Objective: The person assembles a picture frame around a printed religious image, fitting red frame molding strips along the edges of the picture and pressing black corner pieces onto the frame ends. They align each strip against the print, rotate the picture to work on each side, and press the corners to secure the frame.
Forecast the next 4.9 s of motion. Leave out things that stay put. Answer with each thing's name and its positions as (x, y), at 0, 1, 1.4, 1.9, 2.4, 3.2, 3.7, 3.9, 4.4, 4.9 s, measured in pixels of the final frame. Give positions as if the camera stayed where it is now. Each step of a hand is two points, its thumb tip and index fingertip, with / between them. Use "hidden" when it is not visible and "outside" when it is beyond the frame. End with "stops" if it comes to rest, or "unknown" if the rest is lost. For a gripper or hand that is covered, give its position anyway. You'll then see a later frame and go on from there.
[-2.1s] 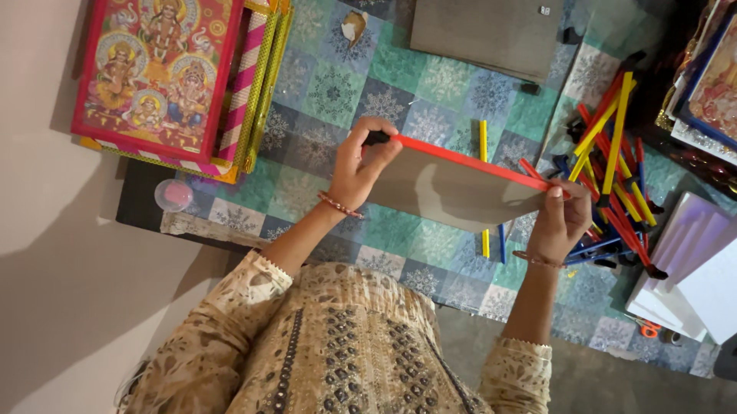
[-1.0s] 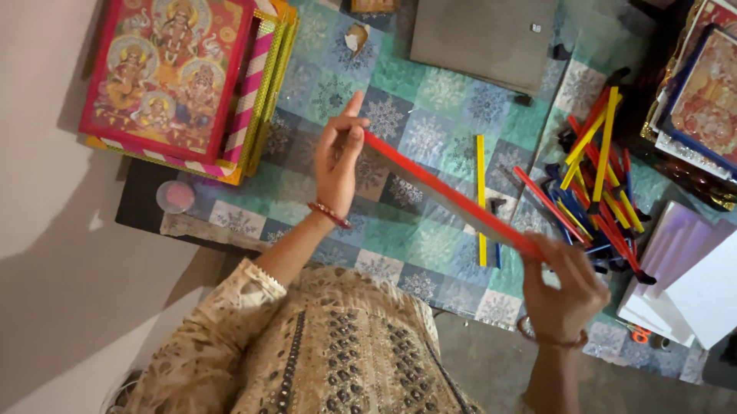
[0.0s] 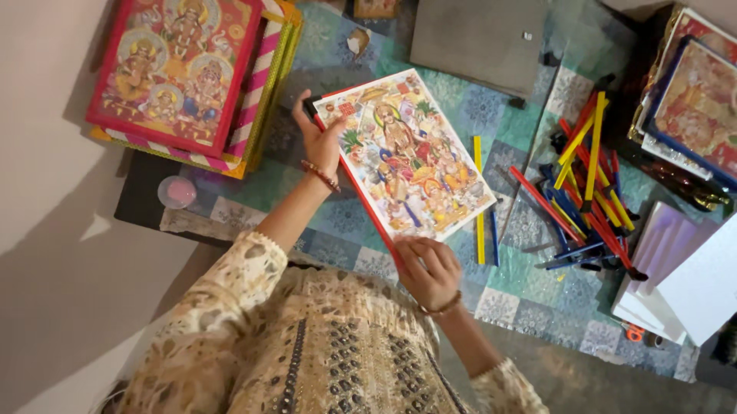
religious picture print: (405, 159) (392, 179) (398, 174) (393, 157) (394, 148) (395, 142) (390, 148) (387, 152) (379, 168) (374, 183)
long red frame strip: (358, 191) (340, 171) (342, 161) (336, 155) (337, 150) (338, 148) (334, 151) stops
short red frame strip with black corner: (355, 87) (388, 102) (395, 98) (392, 84) (393, 75) (392, 70) (389, 75) (389, 75) (380, 91) (375, 107)
left hand: (347, 115)/(307, 82) (350, 122)/(326, 88) (344, 138)/(338, 120) (334, 209)/(328, 183) (338, 205)/(336, 179) (344, 200)/(339, 181) (334, 192)/(328, 177) (333, 164)/(328, 149) (398, 108)/(407, 75) (408, 119)/(417, 102)
right hand: (398, 247)/(399, 241) (442, 197)/(440, 194) (447, 193)/(444, 193) (441, 195)/(449, 182) (430, 204)/(448, 182) (427, 195)/(448, 177) (427, 201)/(448, 183) (421, 221)/(447, 199) (429, 151)/(444, 130) (431, 206)/(464, 187)

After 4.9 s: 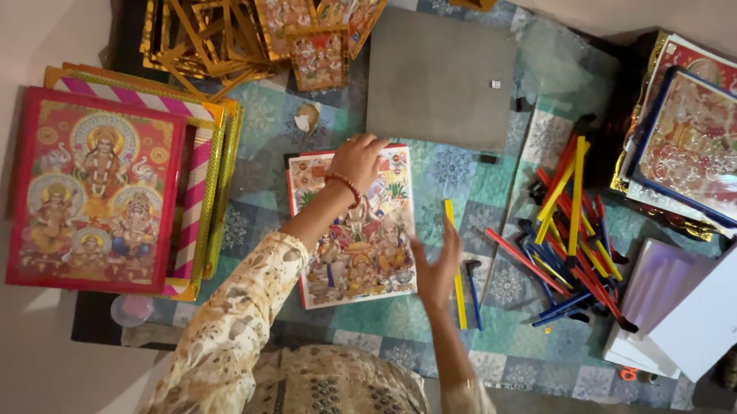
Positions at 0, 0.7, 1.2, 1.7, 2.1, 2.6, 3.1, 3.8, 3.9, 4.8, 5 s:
short red frame strip with black corner: (346, 149) (344, 148) (344, 150) (330, 154) (336, 153) stops
long red frame strip: hidden hidden hidden hidden hidden hidden hidden (721, 275) (650, 290) (434, 252) (441, 254)
yellow frame strip: (456, 263) (456, 263) (456, 263) (456, 263) (456, 258) (441, 259) stops
left hand: (383, 155)/(391, 137) (381, 152)/(395, 141) (381, 149)/(384, 140) (374, 155)/(379, 142) (326, 177)/(332, 151) (290, 251)/(271, 220) (328, 250)/(310, 210) (351, 262)/(343, 227) (362, 267)/(363, 240) (370, 234)/(365, 210) (354, 177)/(349, 150)
right hand: (415, 241)/(447, 220) (395, 298)/(396, 290) (403, 297)/(416, 290) (405, 300)/(414, 290) (445, 288)/(459, 276) (490, 256)/(490, 257) (541, 196)/(549, 179) outside (705, 238)/(690, 227) (430, 223)/(433, 220) (435, 235)/(438, 234)

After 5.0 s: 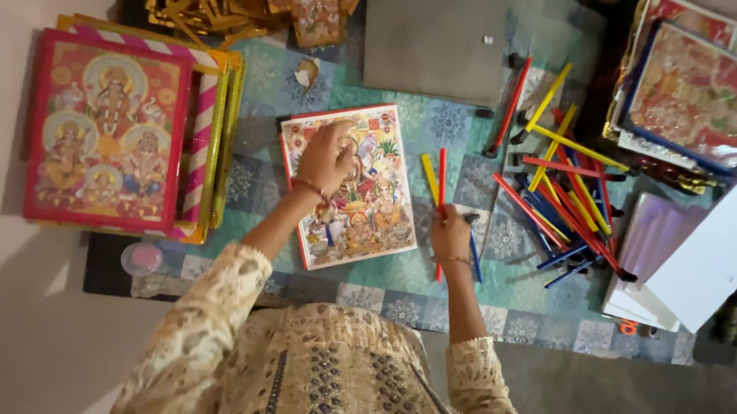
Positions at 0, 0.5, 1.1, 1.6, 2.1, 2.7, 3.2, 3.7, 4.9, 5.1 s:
religious picture print: (349, 186) (344, 188) (343, 193) (329, 227) (332, 232) (344, 248) (352, 251) (353, 250) (353, 253) (350, 256)
long red frame strip: (293, 201) (293, 201) (293, 201) (276, 234) (271, 236) (270, 248) (279, 254) (280, 256) (275, 263) (273, 266)
short red frame strip with black corner: (337, 110) (332, 116) (334, 121) (318, 156) (327, 163) (343, 195) (355, 198) (357, 197) (356, 203) (353, 208)
long red frame strip: (441, 214) (427, 197) stops
black corner piece: (484, 113) (484, 113) (420, 132) (388, 182) (411, 176) (420, 197) (427, 211) (427, 213) (430, 219) (433, 222)
left hand: (353, 148)/(348, 121) (356, 148)/(357, 122) (364, 148)/(359, 129) (359, 182)/(354, 167) (375, 187)/(369, 183) (403, 223)/(399, 208) (412, 225)/(407, 213) (409, 221)/(406, 213) (412, 228)/(423, 208) (412, 235)/(421, 214)
right hand: (435, 208)/(437, 208) (463, 170)/(466, 168) (418, 142)/(419, 136) (390, 185)/(386, 180) (420, 189)/(421, 179) (427, 206)/(420, 199) (438, 217)/(427, 209) (436, 222)/(427, 212) (431, 234)/(434, 210) (428, 242)/(437, 209)

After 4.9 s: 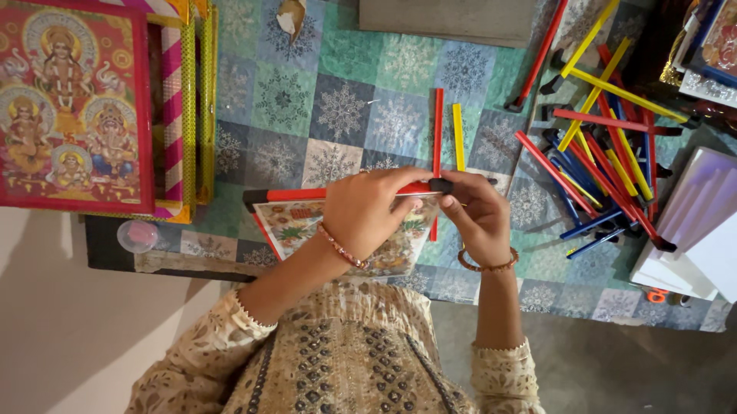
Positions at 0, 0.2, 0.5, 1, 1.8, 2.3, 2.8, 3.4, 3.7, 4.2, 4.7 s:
religious picture print: (346, 237) (345, 238) (345, 238) (321, 183) (344, 163) (342, 174) (365, 154) (370, 149) (371, 145) (379, 155) (394, 152)
long red frame strip: (269, 241) (269, 243) (270, 242) (261, 212) (282, 231) (282, 231) (316, 202) (319, 204) (321, 206) (334, 219) (346, 222)
short red frame strip with black corner: (339, 192) (338, 195) (338, 196) (303, 127) (250, 147) (243, 163) (243, 163) (292, 120) (293, 116) (302, 116) (320, 107)
black corner piece: (440, 186) (443, 190) (443, 189) (380, 96) (343, 71) (316, 53) stops
left hand: (420, 196)/(432, 174) (420, 204)/(430, 180) (417, 206)/(425, 188) (362, 100)/(365, 86) (322, 67)/(319, 55) (270, 174)/(243, 149) (328, 187)/(299, 161) (266, 131)/(275, 112) (274, 128)/(276, 115) (282, 137)/(287, 127) (295, 137)/(297, 127)
right hand: (444, 199)/(448, 172) (439, 208)/(451, 171) (435, 203)/(450, 175) (447, 244)/(453, 231) (417, 208)/(430, 192) (426, 197)/(447, 175) (427, 154)/(433, 128) (410, 219)/(433, 206) (413, 214)/(437, 197) (438, 205)/(443, 201) (425, 209)/(445, 188)

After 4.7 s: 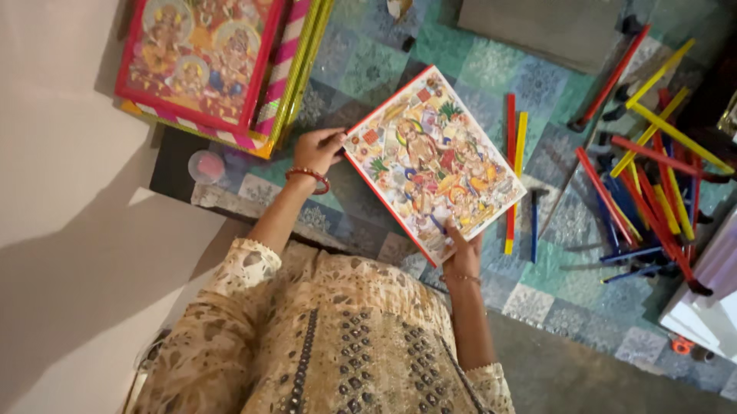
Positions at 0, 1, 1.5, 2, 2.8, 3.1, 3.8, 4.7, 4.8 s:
religious picture print: (434, 164) (445, 166) (446, 161) (454, 164) (459, 159) (459, 159) (463, 155) stops
short red frame strip with black corner: (388, 99) (387, 104) (387, 104) (387, 104) (403, 107) (419, 103) (413, 100) (407, 103) (405, 104)
left hand: (347, 129)/(349, 122) (354, 140)/(355, 138) (361, 148)/(360, 138) (369, 156)/(368, 144) (362, 142)/(354, 126) (371, 140)/(368, 128) (386, 138)/(381, 124) (386, 136)/(379, 122) (375, 133)/(371, 118)
right hand: (450, 227)/(472, 211) (469, 226)/(492, 212) (479, 237)/(506, 231) (374, 165)/(368, 159) (383, 146)/(381, 142) (384, 141)/(382, 136) (410, 191)/(404, 183) (407, 162)/(405, 160) (407, 162)/(407, 160)

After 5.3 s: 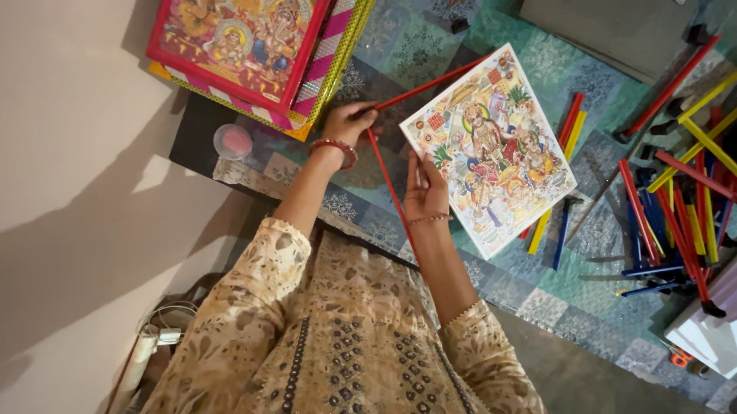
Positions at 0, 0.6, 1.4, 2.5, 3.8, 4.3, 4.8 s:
long red frame strip: (394, 195) (454, 198) (474, 209) (472, 215) (442, 227) (442, 195) (470, 221)
short red frame strip with black corner: (428, 84) (448, 75) (447, 79) (450, 83) (412, 120) (416, 59) (434, 94)
left hand: (382, 103)/(387, 94) (397, 101)/(402, 94) (397, 124)/(402, 116) (405, 131)/(403, 120) (390, 123)/(393, 116) (365, 112)/(365, 103) (386, 145)/(387, 137)
right hand: (428, 157)/(429, 151) (432, 154)/(428, 149) (435, 162)/(431, 157) (430, 149)/(423, 140) (420, 158)/(414, 153) stops

